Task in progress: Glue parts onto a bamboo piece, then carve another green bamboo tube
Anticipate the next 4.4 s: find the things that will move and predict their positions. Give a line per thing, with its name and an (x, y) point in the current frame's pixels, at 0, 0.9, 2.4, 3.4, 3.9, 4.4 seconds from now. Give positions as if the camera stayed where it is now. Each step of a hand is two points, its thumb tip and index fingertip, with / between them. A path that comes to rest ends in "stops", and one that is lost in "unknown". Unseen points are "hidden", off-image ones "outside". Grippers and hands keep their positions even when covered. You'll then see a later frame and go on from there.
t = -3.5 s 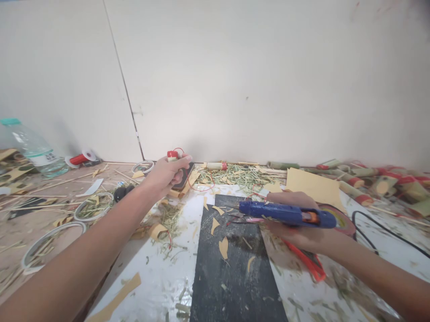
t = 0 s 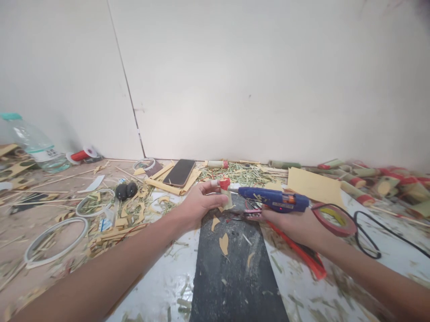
blue hot glue gun: (272, 199) hidden hidden (279, 217) (276, 218) (314, 178)
short bamboo piece with red top: (226, 194) (223, 190) (223, 193) (224, 191) (224, 191) (217, 189)
left hand: (231, 199)/(229, 187) (228, 194)/(225, 184) (230, 199)/(227, 187) (228, 194)/(228, 185) (229, 194)/(228, 185) (222, 193)/(220, 184)

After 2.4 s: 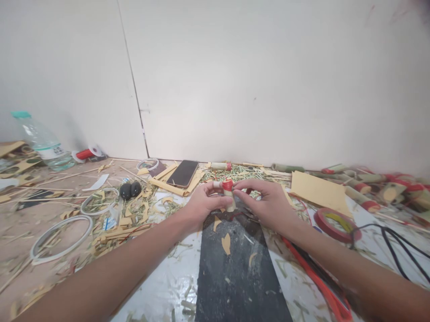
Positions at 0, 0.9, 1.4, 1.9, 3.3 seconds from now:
blue hot glue gun: hidden (285, 221) (280, 222) (321, 183) (312, 200)
short bamboo piece with red top: (228, 195) (229, 193) (230, 193) (222, 191) (238, 184)
left hand: (235, 201)/(232, 189) (233, 196)/(233, 187) (235, 196)/(233, 188) (228, 195)/(225, 186) (250, 200)/(246, 183)
right hand: (238, 191)/(232, 192) (265, 187)/(269, 190) (293, 228)/(286, 220) (302, 192)/(299, 192) (288, 205)/(293, 219)

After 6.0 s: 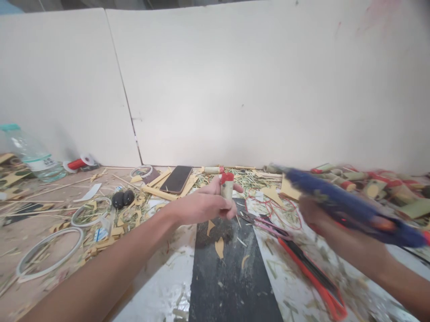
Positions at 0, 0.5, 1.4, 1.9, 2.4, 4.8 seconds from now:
blue hot glue gun: hidden (291, 234) hidden hidden hidden (290, 171)
short bamboo piece with red top: (227, 186) (223, 191) (213, 199) (217, 197) (225, 200) (230, 247)
black rectangular mat: (230, 266) (230, 266) (230, 266) (230, 266) (230, 266) (243, 268)
left hand: (234, 205)/(240, 190) (225, 206)/(226, 190) (212, 212)/(211, 198) (227, 212)/(220, 198) (238, 216)/(226, 198) (221, 256)/(223, 253)

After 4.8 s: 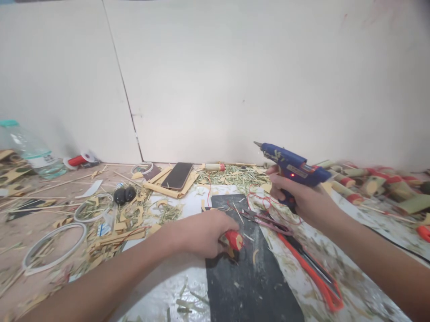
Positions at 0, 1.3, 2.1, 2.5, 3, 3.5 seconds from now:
blue hot glue gun: (293, 166) (284, 175) (282, 184) (280, 185) (278, 187) (280, 189)
short bamboo piece with red top: (232, 241) (219, 194) (230, 199) (241, 194) stops
leaf-shaped bamboo sliver: hidden (243, 215) (252, 205) (251, 208) (251, 211) (250, 213)
left hand: (224, 250)/(225, 247) (246, 213)/(232, 215) (241, 211)/(241, 202) (254, 211)/(251, 197) stops
right hand: (272, 175)/(266, 177) (263, 185)/(268, 196) (254, 200)/(259, 205) (254, 202)/(257, 206) (251, 204)/(257, 208) (251, 202)/(259, 211)

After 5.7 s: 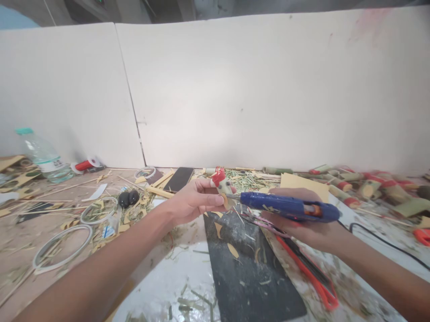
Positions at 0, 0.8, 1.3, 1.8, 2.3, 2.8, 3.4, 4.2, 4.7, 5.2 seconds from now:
blue hot glue gun: (288, 207) (297, 230) (299, 235) (298, 234) (284, 224) (297, 181) (281, 202) (278, 205) stops
short bamboo piece with red top: (222, 182) (223, 181) (222, 181) (220, 178) (213, 168) (233, 188) (249, 210) stops
leaf-shaped bamboo sliver: (225, 201) (229, 201) hidden hidden hidden (238, 200) (247, 222) stops
left hand: (228, 201)/(233, 191) (232, 200)/(235, 188) (232, 196)/(235, 185) (230, 193)/(231, 179) (223, 182)/(220, 176) (240, 194)/(241, 191) (255, 218)/(259, 210) (259, 222)/(259, 214) (255, 225)/(260, 212) (255, 227)/(260, 215)
right hand: (262, 215)/(275, 219) (272, 224)/(283, 227) (276, 230)/(291, 233) (275, 229)/(291, 230) (272, 222)/(293, 228) (261, 199)/(272, 192) (255, 235)/(250, 196) (255, 234)/(250, 200) (255, 234)/(248, 200) (256, 234)/(252, 204)

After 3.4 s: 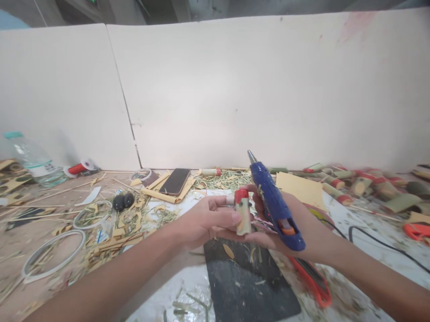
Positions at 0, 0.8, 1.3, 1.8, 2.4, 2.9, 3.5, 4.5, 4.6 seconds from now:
blue hot glue gun: (273, 202) (270, 206) (269, 207) (269, 207) (282, 192) (280, 194) (278, 195) stops
short bamboo piece with red top: (243, 211) (242, 213) (241, 213) (241, 213) (250, 198) stops
leaf-shaped bamboo sliver: (240, 223) (240, 224) (239, 224) (239, 224) (247, 208) (245, 207) stops
leaf-shaped bamboo sliver: (228, 251) (228, 251) (228, 251) (228, 251) (231, 254) (228, 260) (229, 262) (235, 255) (233, 226)
left hand: (247, 219)/(252, 211) (251, 224)/(252, 215) (248, 226)/(253, 213) (247, 228)/(253, 215) (229, 251)/(230, 252) (223, 257)/(225, 262) (224, 265)/(224, 262) (229, 258)/(234, 256) (236, 233)/(234, 234)
right hand: (248, 236)/(244, 197) (248, 235)/(244, 201) (248, 235)/(242, 201) (249, 235)/(245, 205) (254, 218)/(259, 197) (252, 218)/(274, 210) (252, 218)/(274, 211) (250, 217)/(271, 210) (250, 216)/(265, 205)

